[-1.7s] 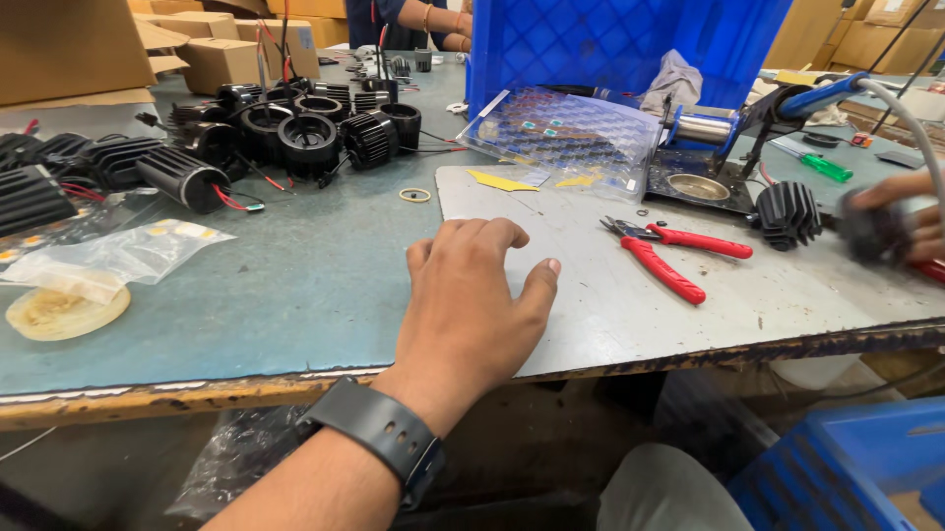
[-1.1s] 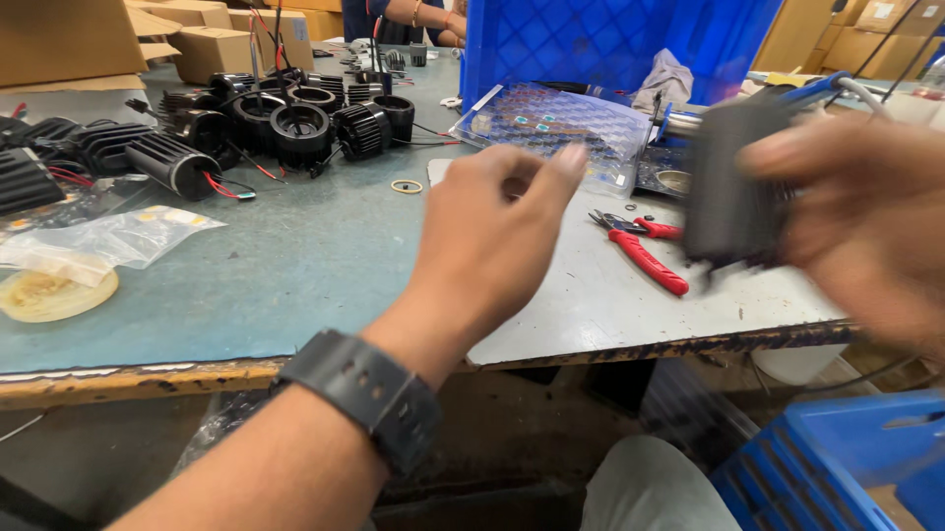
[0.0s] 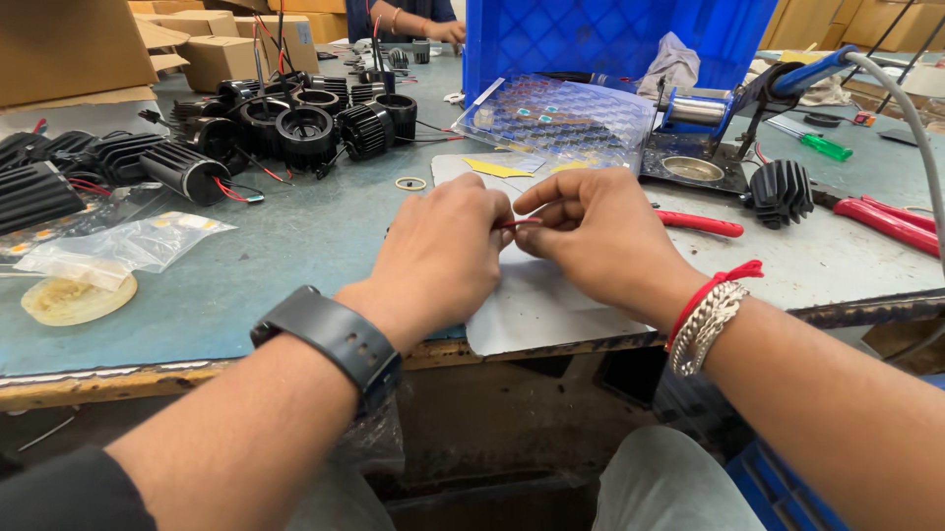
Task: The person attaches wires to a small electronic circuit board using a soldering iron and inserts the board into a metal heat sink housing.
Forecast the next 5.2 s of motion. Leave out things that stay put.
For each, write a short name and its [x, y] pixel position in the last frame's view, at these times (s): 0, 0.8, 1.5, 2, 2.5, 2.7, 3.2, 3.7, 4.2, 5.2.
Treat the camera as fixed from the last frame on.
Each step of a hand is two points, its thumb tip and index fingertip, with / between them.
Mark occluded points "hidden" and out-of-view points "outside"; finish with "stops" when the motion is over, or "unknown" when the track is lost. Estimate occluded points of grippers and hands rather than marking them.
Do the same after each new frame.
black finned heat sink housing with wires: [436, 240] [441, 231] [439, 235] [432, 236] [449, 236] stops
left hand: [507, 232]/[500, 230] [510, 219]/[511, 221] [504, 238]/[504, 220] [497, 259]/[488, 194] [490, 263]/[471, 176] [491, 264]/[474, 181] [490, 261]/[476, 189] [493, 229]/[491, 216] [495, 213]/[493, 208] [505, 226]/[503, 228]
right hand: [520, 237]/[518, 215] [650, 229]/[655, 189] [637, 234]/[642, 201] [603, 233]/[607, 199] [513, 224]/[503, 204] [511, 218]/[497, 207] [515, 231]/[500, 205] [524, 212]/[511, 189] [534, 217]/[517, 174] [541, 214]/[519, 187]

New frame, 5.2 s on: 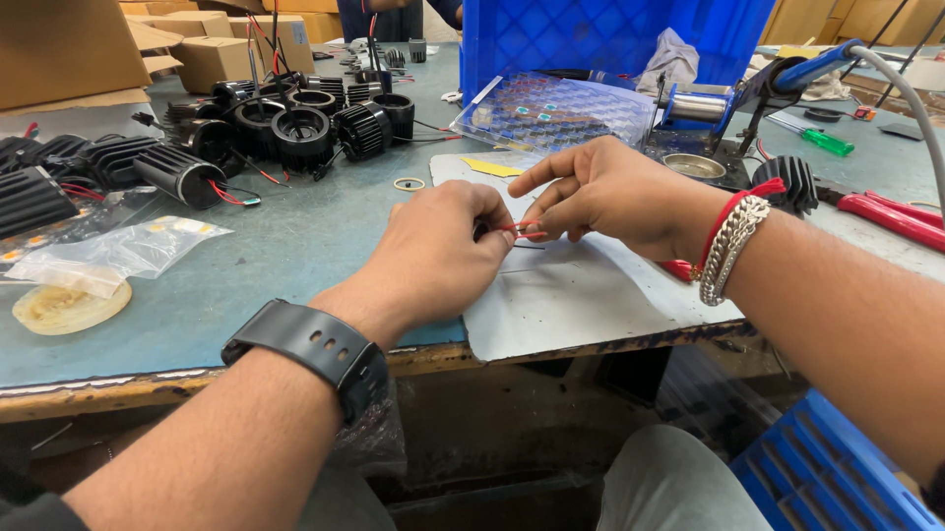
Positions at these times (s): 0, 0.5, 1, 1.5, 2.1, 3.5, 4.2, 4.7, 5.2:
black finned heat sink housing with wires: [447, 240] [440, 242] [439, 245] [418, 253] [392, 264] [391, 257] [392, 266] [386, 275] [386, 272]
small white and green LED circuit board: [543, 117] [543, 117] [543, 117] [543, 117] [543, 117] [534, 72] [531, 272] [519, 286] [522, 284]
left hand: [503, 236]/[501, 239] [484, 247]/[495, 245] [485, 254]/[504, 249] [487, 246]/[476, 261] [482, 234]/[475, 243] [487, 226]/[476, 239] [480, 236]/[477, 250] [477, 234]/[474, 253] [477, 224]/[471, 246]
right hand: [540, 224]/[517, 195] [536, 234]/[506, 200] [532, 247]/[515, 233] [490, 211]/[466, 192] [567, 99]/[578, 104] [536, 68]/[543, 75] [539, 276]/[538, 268] [535, 280]/[536, 273] [547, 272]/[540, 255]

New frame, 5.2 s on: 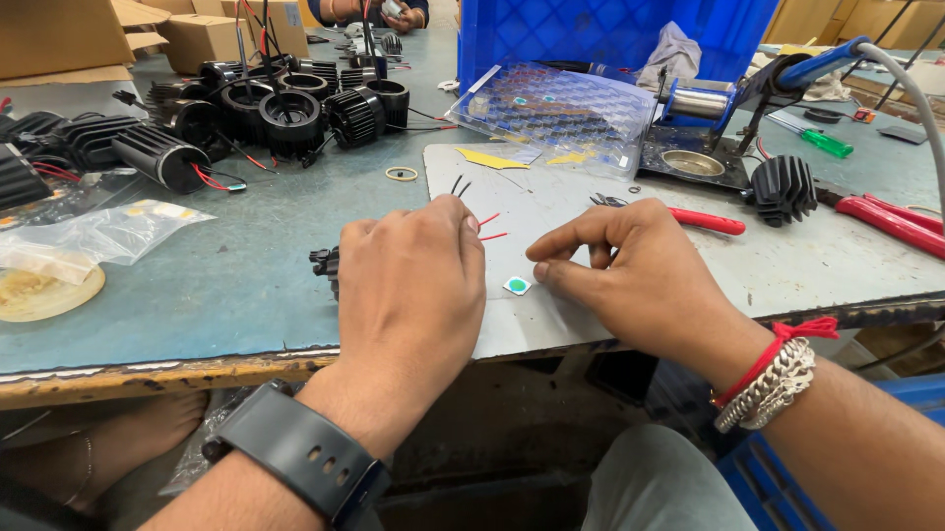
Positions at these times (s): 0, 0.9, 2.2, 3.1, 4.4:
black finned heat sink housing with wires: [375, 270] [377, 275] [377, 284] stops
left hand: [471, 222]/[464, 244] [478, 271]/[475, 272] [480, 283]/[484, 278] [478, 291]/[481, 282] [483, 298]/[489, 287]
right hand: [543, 273]/[536, 255] [531, 281]/[532, 266] [519, 295]/[515, 271] [534, 291]/[531, 284] [537, 291]/[532, 287]

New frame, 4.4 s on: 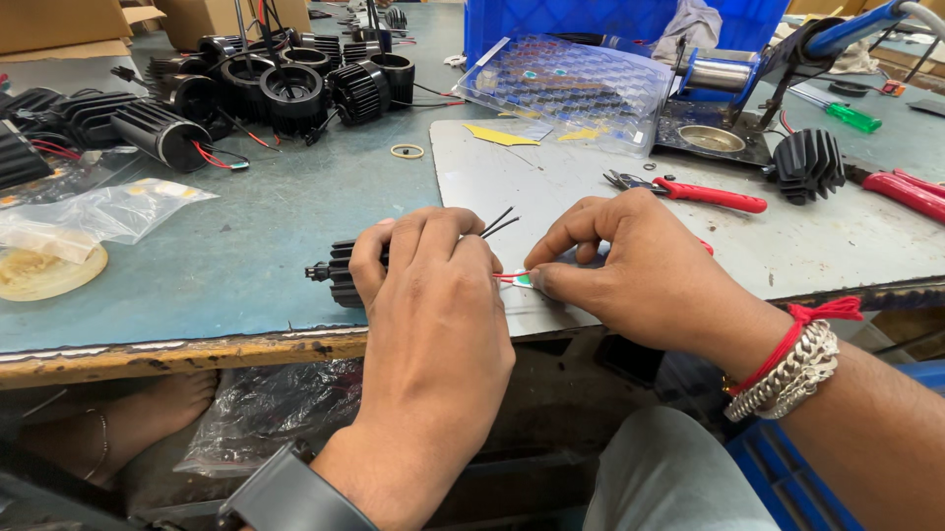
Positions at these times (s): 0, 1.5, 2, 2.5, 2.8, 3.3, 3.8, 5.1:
blue-handled soldering iron: [822, 43] [822, 43] [822, 43] [822, 43] [844, 28] outside [694, 105] [739, 87]
right hand: [541, 277]/[535, 273] [539, 276]/[531, 271] [586, 214]/[580, 202] [892, 28]/[879, 76] [806, 30]/[849, 7] [841, 18]/[848, 1] [713, 92]/[708, 87] [787, 88]/[770, 70]

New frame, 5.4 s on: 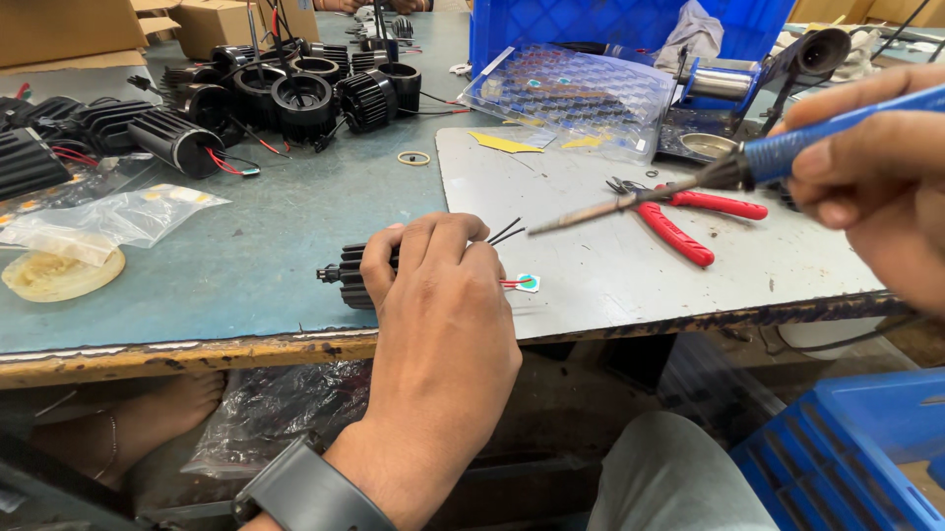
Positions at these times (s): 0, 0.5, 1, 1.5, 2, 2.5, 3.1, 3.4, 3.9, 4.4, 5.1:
blue-handled soldering iron: [775, 156] [757, 186] [750, 190] [755, 184] [757, 175] [750, 192] [775, 151] hidden [548, 170] [539, 178] [542, 178]
right hand: [825, 156]/[821, 135] [802, 192]/[777, 163] [792, 201]/[769, 168] [796, 191]/[776, 162] [801, 187]/[778, 157] [790, 198]/[772, 169] [811, 164]/[816, 135] [778, 136]/[787, 85] [537, 262]/[533, 162] [527, 276]/[522, 171] [528, 279]/[521, 169]

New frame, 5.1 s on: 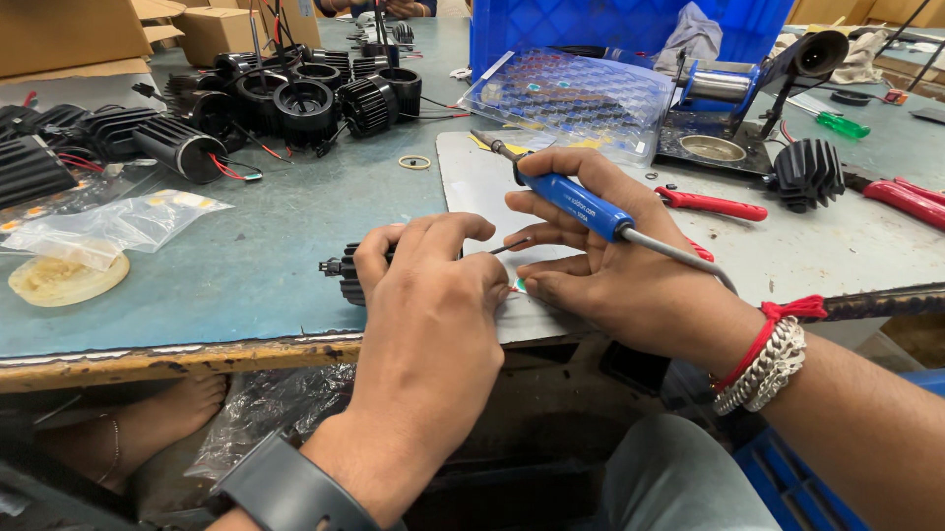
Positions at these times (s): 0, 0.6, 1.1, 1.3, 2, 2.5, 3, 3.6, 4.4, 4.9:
blue-handled soldering iron: [540, 180] [539, 183] [538, 184] [539, 184] [642, 114] [671, 142] [659, 141] [783, 196] [749, 215] [752, 209]
right hand: [528, 280]/[521, 172] [529, 282]/[522, 175] [529, 282]/[521, 177] [530, 280]/[522, 179] [673, 111]/[651, 66] [697, 144]/[685, 119] [687, 158]/[672, 138] [862, 201]/[840, 182] [820, 224]/[779, 193] [820, 217]/[785, 183]

